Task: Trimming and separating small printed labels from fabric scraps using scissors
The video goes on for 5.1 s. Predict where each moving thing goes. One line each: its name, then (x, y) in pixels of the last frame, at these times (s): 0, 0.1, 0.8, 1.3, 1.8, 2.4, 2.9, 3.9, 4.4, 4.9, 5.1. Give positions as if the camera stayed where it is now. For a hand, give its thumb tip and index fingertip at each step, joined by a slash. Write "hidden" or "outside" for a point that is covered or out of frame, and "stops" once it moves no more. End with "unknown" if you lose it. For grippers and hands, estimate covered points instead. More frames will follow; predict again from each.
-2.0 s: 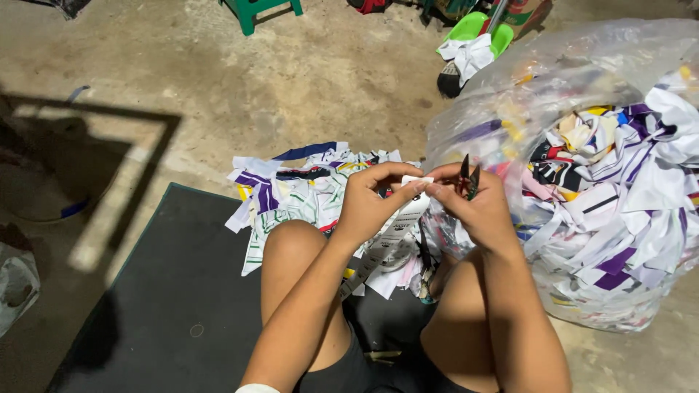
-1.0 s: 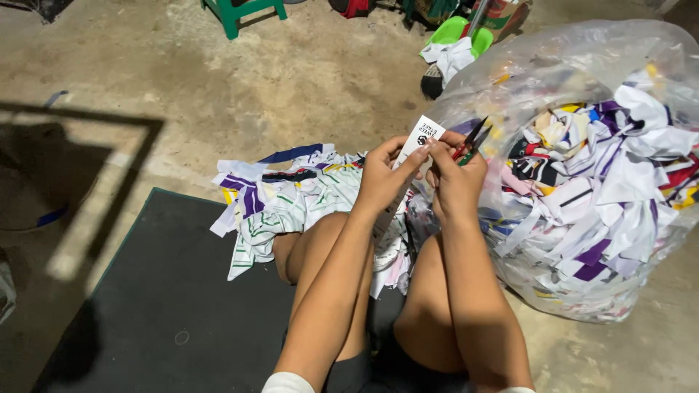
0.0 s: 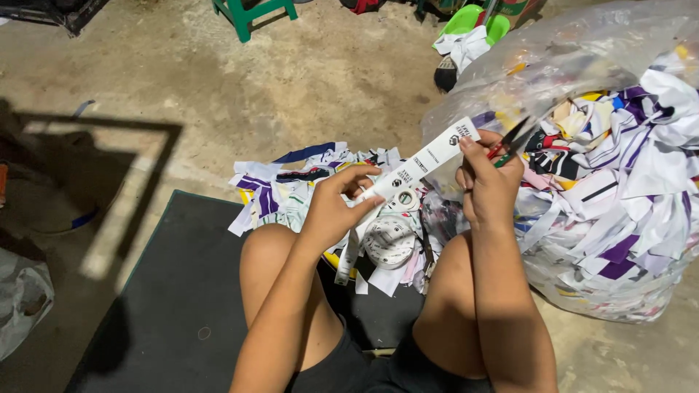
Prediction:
red and green thread snips: (507, 146) (510, 150) (484, 161) (465, 170) (524, 156) (589, 175) (469, 172) (443, 176) (434, 183) (430, 187) (427, 190)
white printed label ribbon: (410, 175) (410, 167) (403, 167) (402, 181) (391, 170) (375, 202) (410, 183) (384, 204) (370, 191) (381, 208) (386, 214)
left hand: (379, 200)/(378, 171) (366, 189)/(368, 166) (285, 166)/(296, 160) (395, 233)/(385, 163) (316, 148)/(324, 138) (293, 154)/(304, 131) (414, 217)/(412, 177) (394, 198)/(393, 164) (377, 189)/(367, 150) (393, 196)/(387, 161) (398, 198)/(399, 168)
right hand: (463, 139)/(472, 135) (475, 144)/(477, 138) (549, 169)/(539, 165) (428, 167)/(427, 158) (494, 152)/(490, 145) (571, 150)/(576, 157) (433, 163)/(439, 155) (434, 178)/(440, 161) (425, 183)/(428, 176) (431, 186)/(441, 190) (425, 188)/(437, 191)

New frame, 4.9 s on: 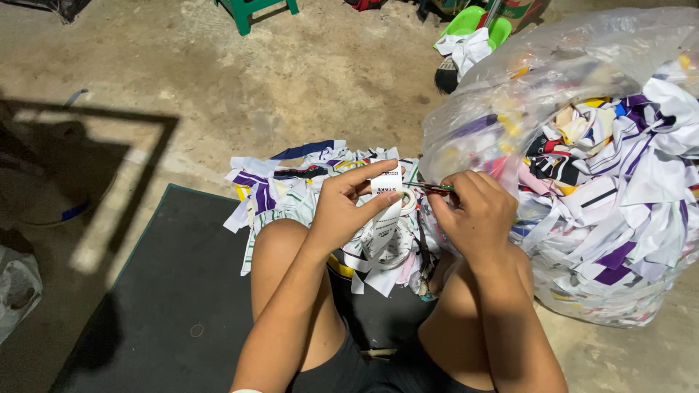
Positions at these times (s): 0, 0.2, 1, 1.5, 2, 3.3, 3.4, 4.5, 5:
white printed label ribbon: (386, 207) (390, 214) (394, 222) stops
left hand: (398, 196)/(393, 160) (403, 197)/(405, 168) (407, 202)/(411, 174) stops

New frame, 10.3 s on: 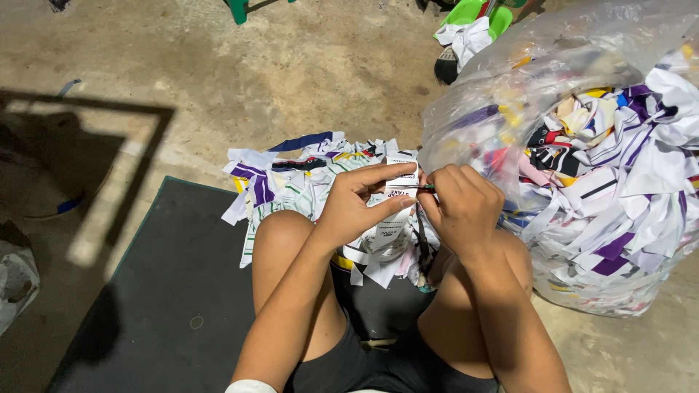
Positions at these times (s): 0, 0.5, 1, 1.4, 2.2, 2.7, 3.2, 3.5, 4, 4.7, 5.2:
red and green thread snips: (423, 188) (423, 187) (422, 188) (422, 188) (421, 187) (465, 176) (457, 175) (455, 171) (434, 169) (401, 235) (432, 181)
white printed label ribbon: (393, 221) (394, 220) (394, 222) (395, 222) (395, 222) (389, 218) (397, 223) (391, 222) (359, 225) (339, 268) (351, 239)
small single printed label: hidden hidden hidden hidden hidden (394, 158) (409, 164) (414, 168) (409, 180) hidden hidden
left hand: (410, 200)/(413, 166) (411, 201)/(414, 166) (413, 202)/(416, 166) (415, 201)/(419, 165) (413, 203)/(416, 167) (411, 197)/(408, 152) (422, 206)/(427, 165) (409, 201)/(404, 150) (355, 263)/(352, 263) (315, 287)/(315, 277) (372, 244)/(369, 241)
right hand: (422, 179)/(435, 188) (422, 179)/(435, 189) (420, 181)/(434, 189) (420, 181)/(433, 189) (420, 179)/(432, 189) (440, 170)/(450, 176) (423, 183)/(427, 179) (425, 180)/(430, 178) (414, 182)/(423, 184) (386, 238)/(396, 247) (410, 188)/(405, 192)

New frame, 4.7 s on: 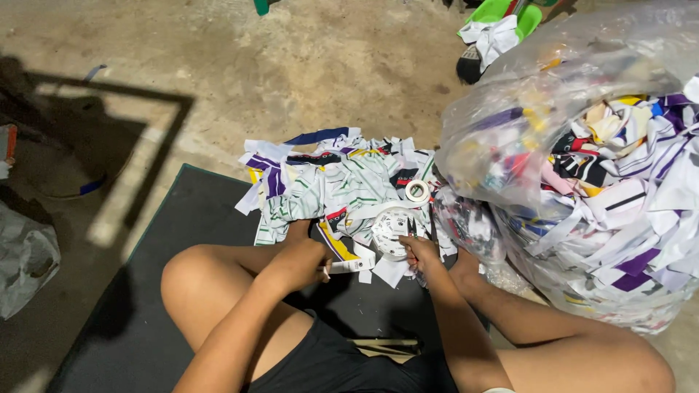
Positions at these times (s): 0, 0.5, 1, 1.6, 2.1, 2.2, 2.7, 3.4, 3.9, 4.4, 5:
red and green thread snips: (413, 234) (450, 180) (480, 157) (480, 162) (464, 164) (468, 162) (473, 147) (452, 158) stops
white printed label ribbon: (349, 263) (366, 234) (427, 182) (432, 168) (422, 179) (423, 178) (421, 182) (423, 195) stops
left hand: (325, 280)/(325, 270) (387, 241)/(384, 238) (451, 132)/(441, 120) (427, 138)/(430, 126) (423, 139)/(426, 133) (422, 140)/(426, 133) (428, 147)/(437, 147) (434, 159)/(448, 154) stops
right hand: (398, 236)/(407, 245) (426, 186)/(420, 190) (442, 171)/(438, 148) (434, 156)/(436, 153) (429, 165)/(434, 159) (434, 162)/(440, 152) (481, 156)/(465, 134) (458, 165)/(452, 147) stops

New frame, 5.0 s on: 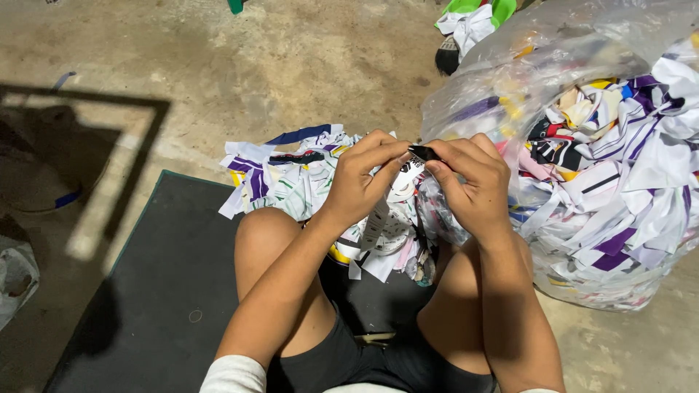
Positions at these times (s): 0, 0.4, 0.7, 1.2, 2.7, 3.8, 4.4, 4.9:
red and green thread snips: (424, 153) (434, 150) (434, 151) (452, 166) (668, 205) (508, 163) (414, 155) (441, 142)
white printed label ribbon: (396, 192) (401, 183) (397, 188) (403, 187) (386, 127) (388, 172) (367, 128) (339, 118)
left hand: (405, 154)/(417, 147) (407, 154)/(419, 148) (404, 152)/(416, 147) (414, 156)/(423, 150) (212, 109)/(212, 89) (362, 110)/(371, 89) (356, 107)/(381, 95) (307, 111)/(312, 80)
right hand: (428, 158)/(422, 144) (436, 153)/(432, 142) (432, 156)/(431, 138) (414, 179)/(426, 167) (675, 170)/(670, 180) (477, 184)/(468, 184) (385, 159)/(402, 124) (412, 150)/(413, 141)

